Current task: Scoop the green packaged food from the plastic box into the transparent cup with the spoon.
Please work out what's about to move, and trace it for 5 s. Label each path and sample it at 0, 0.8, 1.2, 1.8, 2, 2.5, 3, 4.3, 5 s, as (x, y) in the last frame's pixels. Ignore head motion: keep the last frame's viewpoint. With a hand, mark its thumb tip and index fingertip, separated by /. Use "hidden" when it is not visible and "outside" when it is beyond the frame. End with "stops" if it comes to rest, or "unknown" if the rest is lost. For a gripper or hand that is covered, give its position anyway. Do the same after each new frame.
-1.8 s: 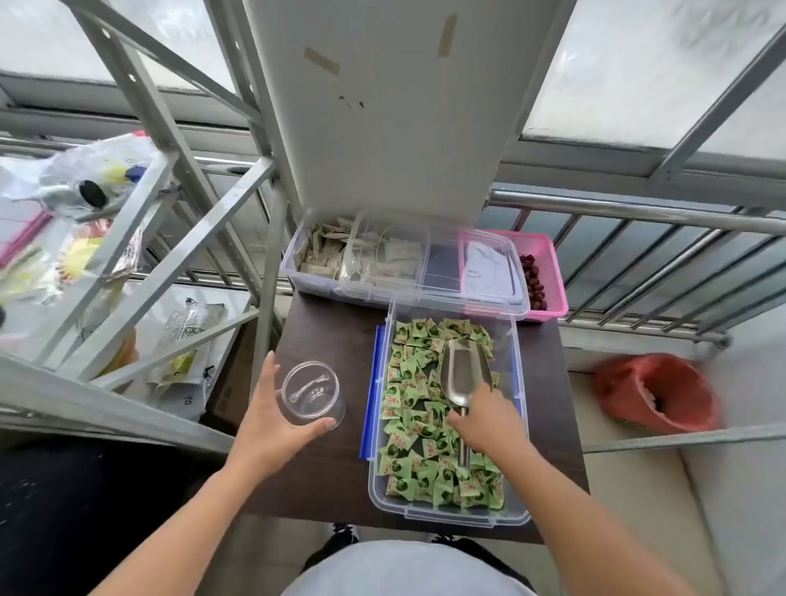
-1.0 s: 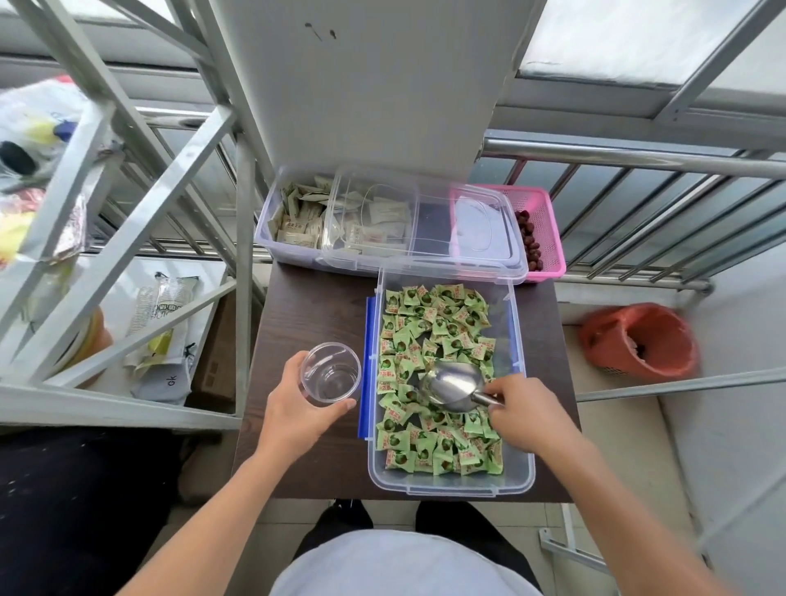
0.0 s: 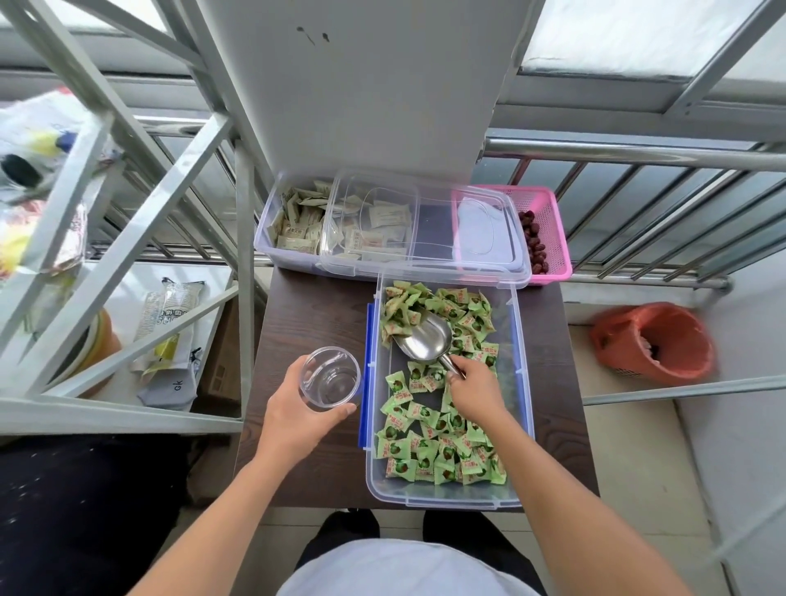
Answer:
metal scoop: (426, 339) (450, 351) (394, 382) (402, 368) (457, 354) (459, 377) (438, 361) (435, 339) (384, 373)
left hand: (353, 406)/(314, 354) (358, 398)/(324, 346) (359, 398)/(341, 360) (358, 408)/(328, 363) (354, 399)/(314, 358) (358, 400)/(320, 355) (358, 399)/(320, 352) (359, 400)/(322, 353) (359, 403)/(330, 354)
right hand: (454, 373)/(446, 359) (487, 396)/(477, 367) (453, 398)/(440, 412) (462, 372)/(440, 373) (500, 371)/(486, 369) (482, 391)/(474, 401) (459, 392)/(453, 403) (466, 379)/(460, 363) (445, 380)/(441, 396)

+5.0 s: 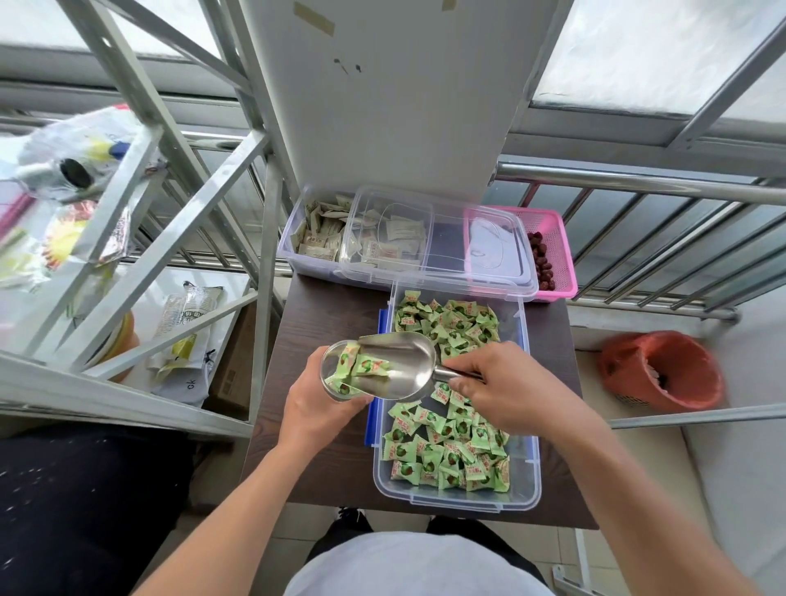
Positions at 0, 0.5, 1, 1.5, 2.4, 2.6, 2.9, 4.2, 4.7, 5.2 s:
metal scoop: (398, 366) (390, 363) (466, 395) (445, 397) (427, 352) (429, 341) (431, 341) (448, 349) (396, 366) (389, 365)
right hand: (454, 375)/(450, 391) (438, 361)/(447, 387) (502, 395)/(501, 410) (482, 407)/(483, 423) (446, 387)/(448, 401) (445, 372)/(448, 388) (456, 374)/(455, 382) (487, 388)/(482, 394) (448, 366)/(463, 385) (449, 362)/(452, 371)

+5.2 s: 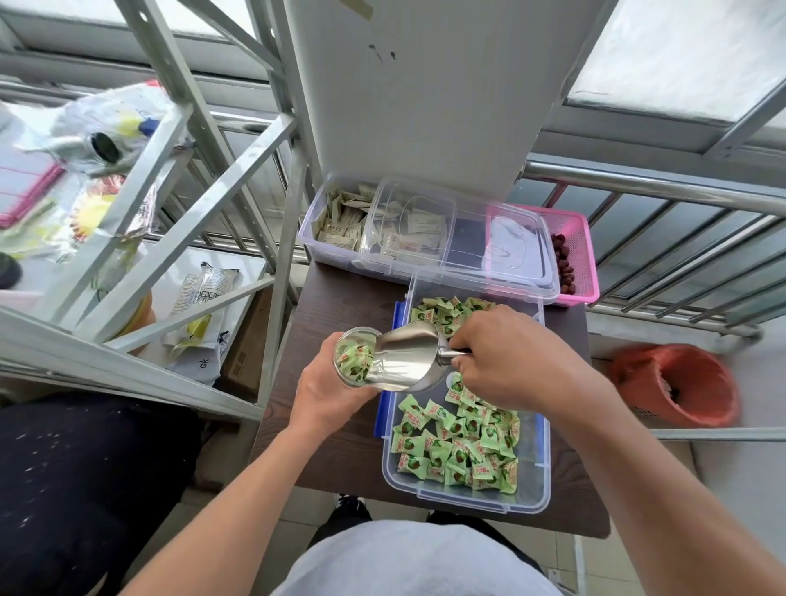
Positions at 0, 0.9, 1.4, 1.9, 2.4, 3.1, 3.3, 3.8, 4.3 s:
metal scoop: (408, 358) (485, 386) (481, 386) (481, 369) (461, 358) (448, 343) (445, 340) (445, 340) (446, 334)
left hand: (388, 386)/(366, 341) (384, 374)/(348, 331) (384, 374)/(346, 330) (387, 375)/(350, 328) (388, 370)/(353, 326) stops
right hand: (469, 359)/(472, 368) (525, 395)/(528, 407) (510, 397)/(513, 404) (505, 396)/(506, 399) (497, 395)/(489, 399) (484, 379)/(469, 378) (469, 377)/(462, 384) (472, 374)/(466, 381) (482, 363)/(469, 351)

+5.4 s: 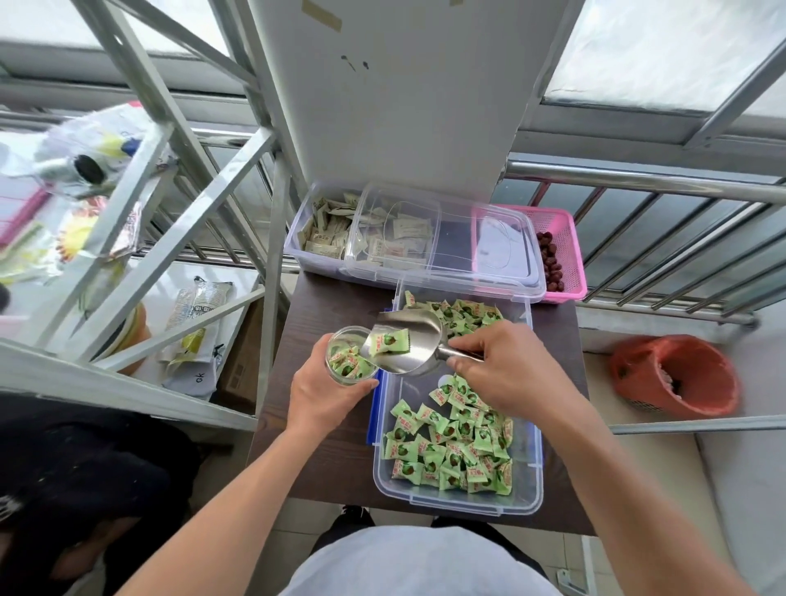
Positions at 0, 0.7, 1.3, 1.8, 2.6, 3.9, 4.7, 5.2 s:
transparent plastic cup: (352, 356) (352, 354) (340, 356) (350, 353) (356, 351) (318, 336) (351, 354) (351, 353)
metal scoop: (409, 343) (459, 353) (462, 359) (447, 338) (443, 347) (467, 370) (443, 326) (445, 339)
left hand: (377, 385)/(347, 339) (375, 376)/(332, 338) (362, 377)/(327, 343) (376, 373)/(335, 335) (381, 376)/(348, 334) (342, 357)/(300, 319) (378, 374)/(336, 335) (376, 372)/(333, 333)
right hand: (456, 356)/(445, 359) (490, 352)/(488, 369) (481, 379)/(477, 394) (472, 376)/(458, 374) (495, 388)/(475, 380) (497, 382)/(509, 397) (469, 354)/(458, 356) (474, 373)/(464, 382)

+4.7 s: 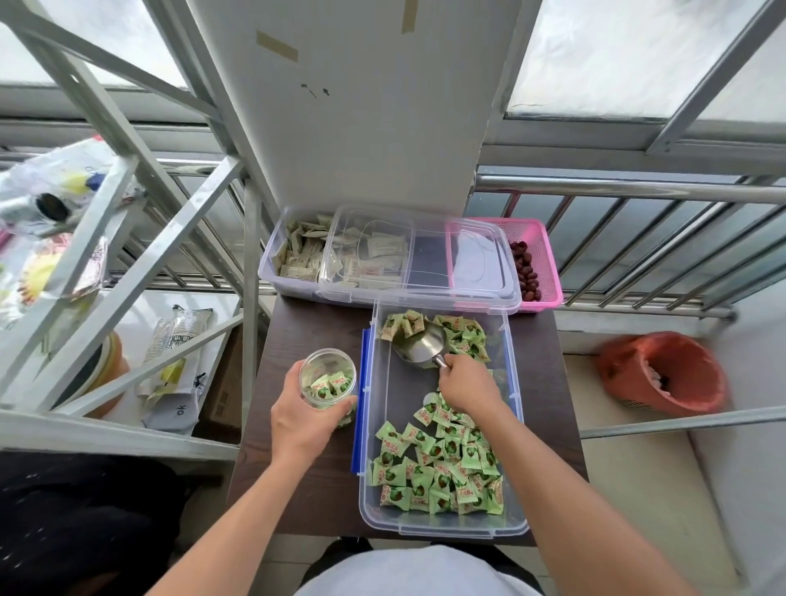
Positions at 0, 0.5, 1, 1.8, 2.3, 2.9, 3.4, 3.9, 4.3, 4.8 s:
metal scoop: (421, 344) (424, 356) (435, 357) (399, 378) (371, 391) (434, 396) (410, 354) (411, 346) (425, 349) (388, 375)
left hand: (356, 398)/(312, 361) (354, 397)/(309, 359) (356, 400)/(312, 359) (358, 407)/(318, 361) (356, 411)/(330, 372) (345, 404)/(301, 366) (352, 409)/(311, 366) (354, 404)/(315, 360) (355, 403)/(315, 357) (356, 405)/(324, 362)
right hand: (448, 371)/(438, 373) (456, 389)/(446, 399) (471, 395)/(457, 390) (457, 406)/(439, 410) (418, 379)/(422, 413) (461, 404)/(453, 424) (428, 393)/(423, 405) (428, 383)/(418, 387) (450, 395)/(448, 377) (443, 404)/(424, 399)

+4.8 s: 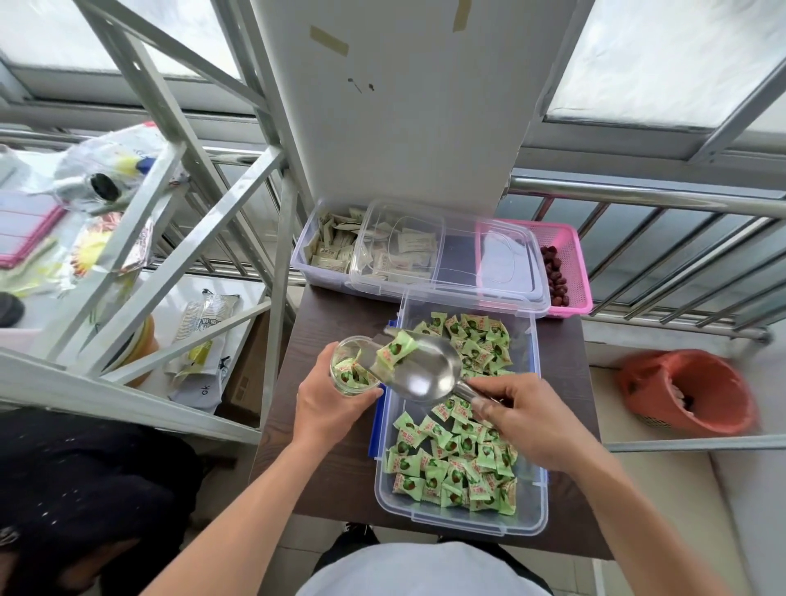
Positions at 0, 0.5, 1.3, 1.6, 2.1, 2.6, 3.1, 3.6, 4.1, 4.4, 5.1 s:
transparent plastic cup: (356, 366) (354, 369) (350, 371) (349, 371) (354, 368) (352, 368) (352, 367) (346, 367) (342, 366) (330, 362) (315, 343)
metal scoop: (419, 366) (406, 358) (447, 348) (438, 351) (456, 353) (402, 358) (403, 363) (432, 343) (448, 378) (456, 372) (470, 387)
left hand: (382, 395)/(354, 350) (379, 396)/(348, 351) (375, 394)/(334, 351) (374, 393)/(336, 352) (379, 393)/(341, 349) (380, 395)/(348, 348) (378, 395)/(351, 350) (372, 392)/(327, 354) (371, 373)/(322, 344) (356, 369)/(307, 343) (338, 345)/(295, 327)
right hand: (472, 399)/(453, 392) (457, 363)/(441, 359) (462, 368)/(451, 369) (453, 386)/(446, 387) (489, 397)/(484, 407) (453, 381)/(453, 400) (457, 380)/(462, 400) (483, 372)/(472, 369) (495, 402)/(482, 410) (497, 401)/(488, 411) (503, 412)/(501, 429)

